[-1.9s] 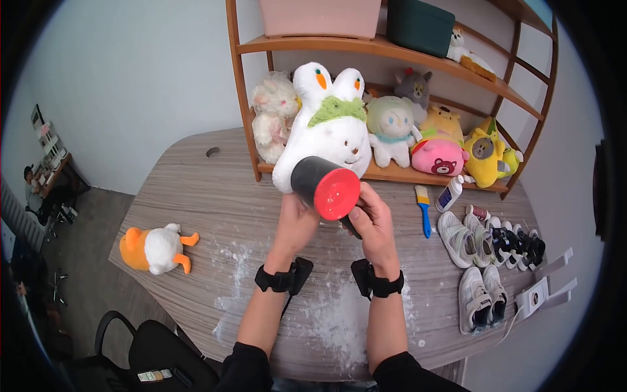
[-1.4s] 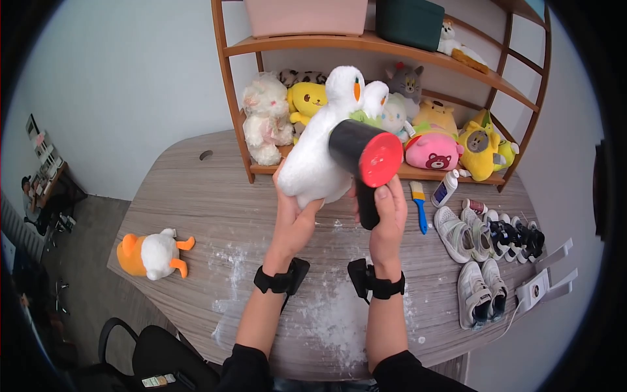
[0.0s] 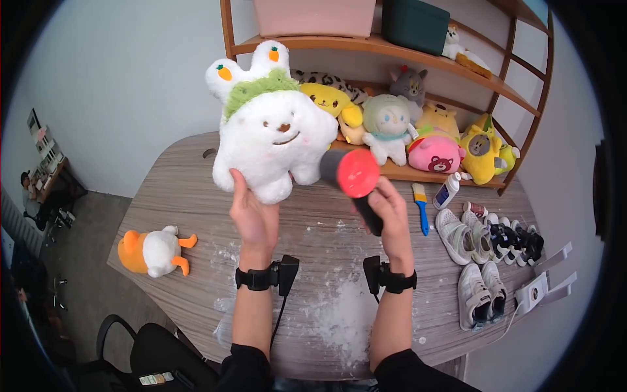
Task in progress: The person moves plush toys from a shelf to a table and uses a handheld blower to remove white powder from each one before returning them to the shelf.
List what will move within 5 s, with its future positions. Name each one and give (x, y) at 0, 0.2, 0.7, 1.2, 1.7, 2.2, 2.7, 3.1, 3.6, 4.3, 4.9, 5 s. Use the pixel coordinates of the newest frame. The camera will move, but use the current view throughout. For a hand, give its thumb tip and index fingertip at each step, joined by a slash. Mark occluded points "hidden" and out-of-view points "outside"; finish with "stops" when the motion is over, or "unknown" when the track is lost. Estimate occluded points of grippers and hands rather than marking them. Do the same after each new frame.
white rabbit plush with carrot ears: (271, 130) (278, 130) (357, 131) (384, 142) (342, 163) (275, 144) (265, 143) (269, 140) (287, 134) (334, 157) (336, 161) (334, 164)
black and red handheld blower: (354, 177) (380, 157) (415, 173) (384, 220) (407, 190) (377, 164) (343, 173) (329, 196) (324, 203) (386, 165) (405, 168) (404, 168)
left hand: (232, 169)/(254, 146) (255, 172)/(261, 151) (356, 211)/(326, 158) (312, 178)/(304, 157) (306, 174)/(315, 165) (261, 164)/(266, 152) (246, 167)/(258, 150) (257, 166)/(260, 148) (278, 167)/(278, 154) (331, 188)/(312, 156) (318, 194)/(303, 153) (315, 196)/(303, 154)
right hand: (369, 195)/(359, 186) (371, 183)/(373, 170) (368, 203)/(380, 166) (412, 196)/(402, 171) (397, 189)/(382, 174) (388, 182)/(363, 179) (363, 189)/(345, 193) (351, 208)/(341, 200) (348, 215)/(337, 205) (403, 186)/(383, 171) (417, 189)/(401, 170) (414, 189)/(402, 168)

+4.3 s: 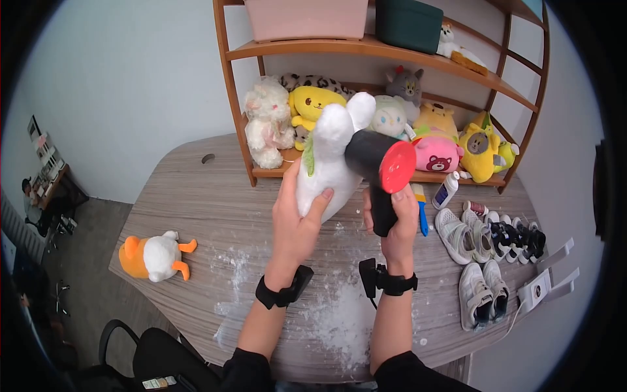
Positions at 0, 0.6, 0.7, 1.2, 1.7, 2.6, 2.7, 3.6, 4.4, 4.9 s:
white rabbit plush with carrot ears: (328, 160) (329, 163) (327, 167) (322, 161) (304, 147) (265, 134) (266, 135) (304, 151) (279, 151) (277, 148)
black and red handheld blower: (379, 167) (400, 169) (398, 169) (405, 165) (406, 177) (369, 162) (382, 157) (401, 166) (380, 169) (369, 179)
left hand: (325, 191)/(306, 160) (312, 197)/(296, 156) (310, 199)/(296, 157) (292, 201)/(288, 158) (273, 197)/(276, 153) (257, 191)/(281, 180) (259, 191)/(284, 184) (272, 193)/(250, 160) (237, 186)/(241, 158) (228, 176)/(248, 159)
right hand: (397, 187)/(377, 173) (412, 190)/(395, 171) (408, 190)/(396, 169) (415, 189)/(404, 168) (433, 196)/(384, 191) (390, 184)/(374, 175) (403, 179)/(384, 172) (422, 185)/(395, 172) (403, 187)/(374, 178) (392, 195)/(366, 186)

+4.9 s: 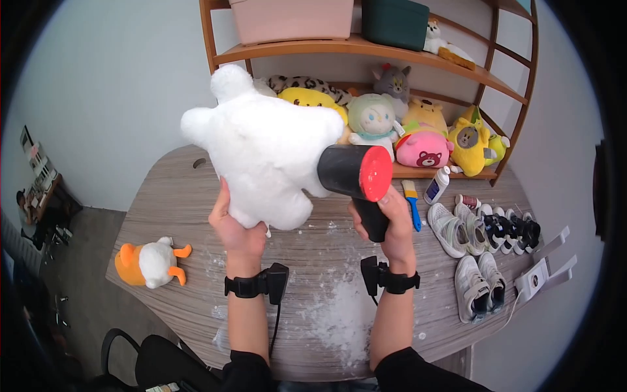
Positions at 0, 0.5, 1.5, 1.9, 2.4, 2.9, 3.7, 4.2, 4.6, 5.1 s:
white rabbit plush with carrot ears: (266, 150) (273, 148) (255, 144) (223, 150) (198, 166) (216, 159) (297, 182) (319, 128) (276, 130) (265, 135)
black and red handheld blower: (357, 177) (325, 200) (325, 174) (289, 216) (303, 235) (301, 230) (261, 233) stops
left hand: (219, 180)/(238, 163) (230, 174)/(249, 158) (268, 177)/(256, 160) (215, 180)/(225, 158) (166, 197)/(180, 168) (196, 176)/(202, 162) (303, 197)/(280, 171) (211, 177)/(204, 165) (164, 198)/(151, 198) (172, 245)/(147, 239)
right hand: (381, 192)/(356, 184) (350, 207)/(333, 199) (344, 194)/(323, 181) (315, 230)/(306, 211) (327, 249)/(329, 229) (329, 239)/(320, 220) (310, 229)/(343, 170) (329, 163)/(359, 143) (298, 161)/(324, 130) (278, 229)/(290, 206)

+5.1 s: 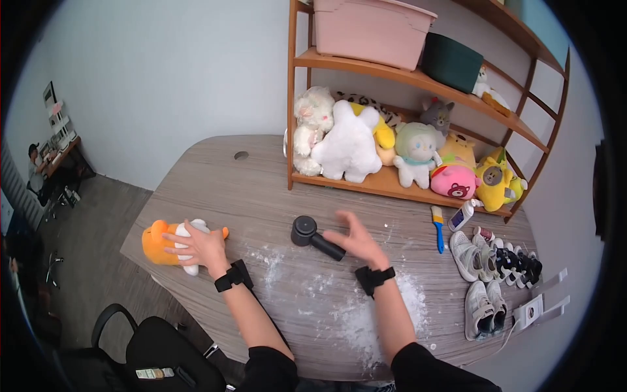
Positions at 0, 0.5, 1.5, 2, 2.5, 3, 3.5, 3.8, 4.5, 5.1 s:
black and red handheld blower: (311, 234) (312, 235) (445, 192) (437, 189) (452, 186) (433, 179) (416, 192) (396, 206) (393, 209) (403, 195)
orange and white duck plush: (177, 243) (216, 204) (391, 172) (382, 172) (355, 157) (359, 159) (355, 157) (339, 153) (350, 156) (362, 157)
left hand: (211, 232)/(185, 222) (232, 211)/(213, 196) (363, 213)/(369, 191) (366, 209)/(356, 187) (346, 185)/(334, 173) (340, 184)/(338, 171) (327, 183)/(335, 170) (309, 176)/(327, 162) (320, 177)/(330, 165) (345, 181)/(328, 161)
right hand: (328, 233)/(339, 213) (328, 254)/(334, 240) (415, 214)/(412, 193) (404, 217)/(405, 192) (445, 203)/(435, 192) (443, 204)/(424, 191) (431, 210)/(416, 198) (414, 221)/(404, 211) (411, 223)/(401, 215) (414, 217)/(408, 202)

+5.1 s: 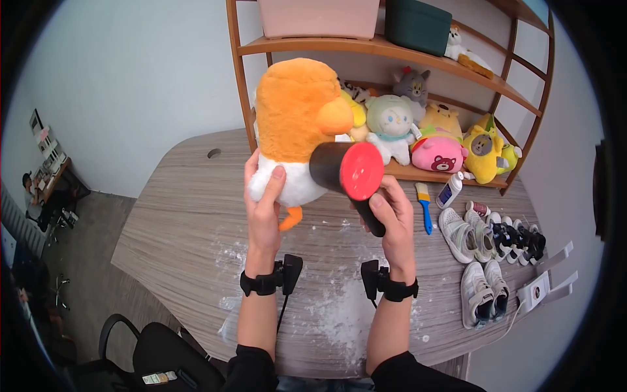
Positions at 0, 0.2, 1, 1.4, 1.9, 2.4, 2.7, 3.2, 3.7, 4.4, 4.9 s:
black and red handheld blower: (349, 174) (332, 198) (401, 156) (334, 196) (350, 214) (391, 165) (351, 179) (331, 190) (316, 226) (356, 185) (377, 168)
orange and white duck plush: (296, 137) (291, 138) (322, 140) (307, 128) (281, 137) (319, 161) (311, 167) (276, 154) (247, 144) (245, 151) (300, 176)
left hand: (277, 167)/(268, 147) (271, 165)/(262, 147) (313, 180)/(278, 148) (292, 171)/(270, 157) (238, 167)/(261, 151) (278, 173)/(277, 159) (286, 167)/(297, 160) (263, 166)/(267, 149) (251, 166)/(227, 157) (239, 168)/(224, 150) (283, 190)/(271, 149)
right hand: (368, 200)/(362, 182) (359, 215)/(352, 198) (411, 187)/(401, 165) (357, 217)/(354, 195) (382, 229)/(364, 199) (410, 197)/(396, 163) (374, 201)/(364, 178) (360, 211)/(350, 188) (345, 236)/(333, 216) (374, 207)/(370, 183) (396, 197)/(380, 169)

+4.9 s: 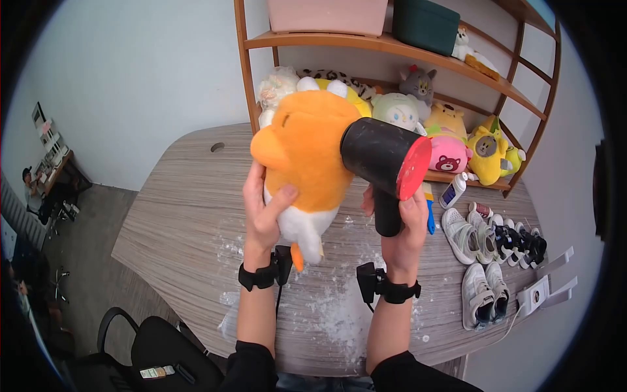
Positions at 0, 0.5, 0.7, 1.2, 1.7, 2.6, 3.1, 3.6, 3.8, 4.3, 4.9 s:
black and red handheld blower: (385, 165) (328, 205) (318, 226) (417, 163) (346, 205) (439, 168) (435, 168) (349, 214) (339, 231) (431, 164) (341, 192)
orange and white duck plush: (307, 171) (264, 154) (254, 153) (314, 186) (282, 158) (325, 202) (326, 193) (258, 163) (253, 162) (323, 182) (257, 168)
left hand: (289, 185)/(278, 143) (230, 168)/(249, 148) (218, 172)/(236, 150) (278, 183)/(291, 158) (242, 188)/(260, 162) (268, 197)/(282, 179) (276, 208)/(289, 190) (272, 192)/(283, 177) (269, 191)/(278, 176) (289, 200)/(295, 186) (263, 200)/(268, 177)
right hand: (403, 195)/(388, 166) (360, 221)/(348, 200) (353, 233)/(341, 212) (431, 198)/(406, 168) (378, 217)/(363, 194) (450, 200)/(426, 171) (448, 200)/(417, 170) (379, 230)/(369, 210) (376, 242)/(365, 223) (446, 203)/(423, 166) (367, 215)/(358, 196)

